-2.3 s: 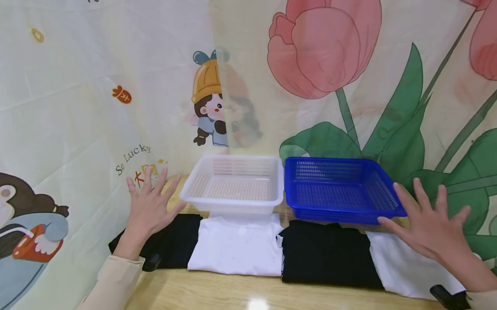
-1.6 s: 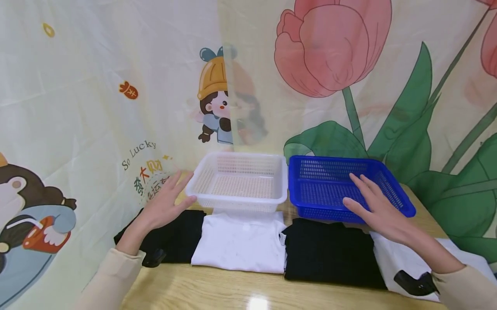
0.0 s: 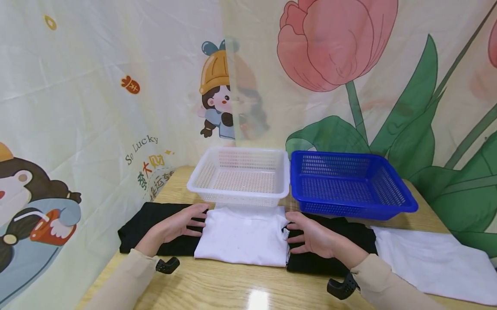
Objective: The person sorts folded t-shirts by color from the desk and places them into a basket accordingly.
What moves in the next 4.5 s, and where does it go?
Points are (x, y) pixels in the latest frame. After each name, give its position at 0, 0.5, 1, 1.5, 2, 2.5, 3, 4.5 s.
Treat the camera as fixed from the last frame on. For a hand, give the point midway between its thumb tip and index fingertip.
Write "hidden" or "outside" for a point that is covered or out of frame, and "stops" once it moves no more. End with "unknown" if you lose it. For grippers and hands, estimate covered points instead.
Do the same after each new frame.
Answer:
folded white t-shirt: (243, 236) (243, 236) (239, 236) (238, 237) (234, 236) (235, 236) (231, 227) (238, 169)
left hand: (205, 207) (211, 207) (214, 215) (217, 222) (219, 223) (219, 222) (204, 210) (216, 157)
right hand: (285, 216) (282, 215) (272, 219) (269, 222) (258, 222) (258, 225) (263, 213) (262, 161)

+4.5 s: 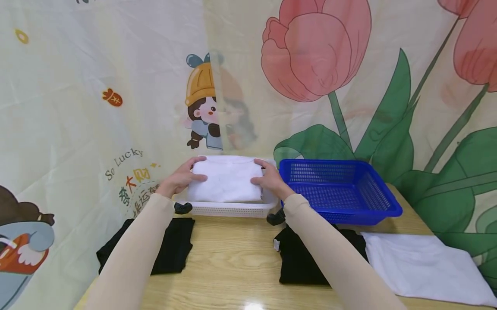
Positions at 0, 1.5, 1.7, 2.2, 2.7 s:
folded white t-shirt: (226, 179) (230, 190) stops
left hand: (204, 167) (208, 180) (208, 175) (230, 175) (273, 204)
right hand: (251, 170) (251, 180) (259, 175) (321, 175) (375, 200)

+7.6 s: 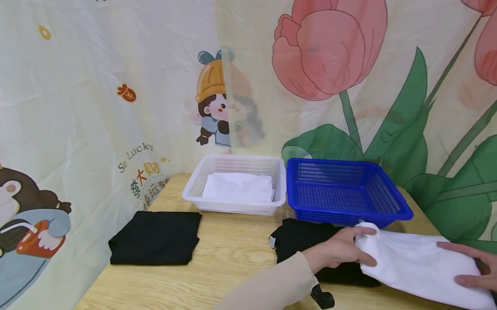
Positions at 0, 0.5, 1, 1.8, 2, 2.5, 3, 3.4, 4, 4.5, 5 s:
folded white t-shirt: (416, 265) (370, 256) (317, 243) (259, 190) (253, 181) (242, 176) (236, 179) (236, 182) (235, 186) (240, 185) (240, 185)
left hand: (376, 250) (332, 240) (282, 229) (232, 182) (225, 174) (217, 170) (214, 175) (216, 177) (216, 181) (216, 177) (236, 181)

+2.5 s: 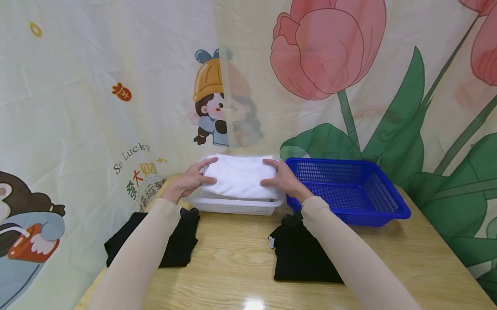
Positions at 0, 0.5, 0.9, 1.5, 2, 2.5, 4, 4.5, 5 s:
folded white t-shirt: (241, 177) (234, 179) (234, 182) (233, 186) (238, 185) stops
folded black t-shirt with tag: (311, 252) (311, 252) (311, 252) (311, 252) (311, 252) (311, 252) (311, 252) (328, 248) (328, 246)
left hand: (215, 170) (212, 175) (214, 177) (214, 182) (214, 177) (235, 182) (274, 231) (285, 235) (293, 242)
right hand: (261, 172) (253, 176) (252, 178) (250, 183) (266, 176) (311, 183) (374, 239) (356, 241) (341, 244)

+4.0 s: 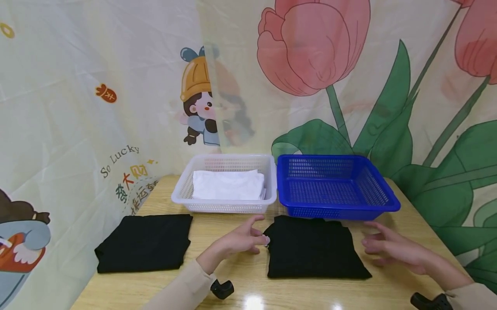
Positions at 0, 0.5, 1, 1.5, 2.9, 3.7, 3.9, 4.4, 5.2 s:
folded black t-shirt with tag: (313, 248) (313, 247) (312, 246) (316, 248) (340, 181) (337, 179) (335, 180) (332, 183) (331, 186)
left hand: (265, 230) (277, 233) (285, 239) (290, 243) (314, 178) (313, 175) (312, 178) (310, 181) (309, 184)
right hand: (365, 233) (348, 236) (332, 240) (335, 241) (359, 171) (353, 170) (351, 174) (345, 179) (344, 185)

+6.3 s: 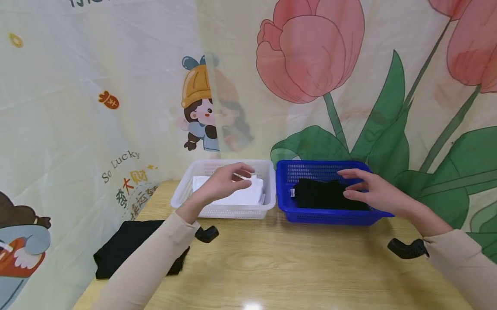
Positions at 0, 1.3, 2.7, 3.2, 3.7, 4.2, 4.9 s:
folded black t-shirt: (140, 247) (144, 249) (175, 251) (191, 251) (211, 252) (237, 251) (286, 255)
left hand: (251, 179) (136, 231) (152, 236) (167, 239) (188, 240) (213, 239) (254, 242)
right hand: (340, 185) (252, 236) (208, 235) (212, 236) (231, 237) (257, 238) (307, 243)

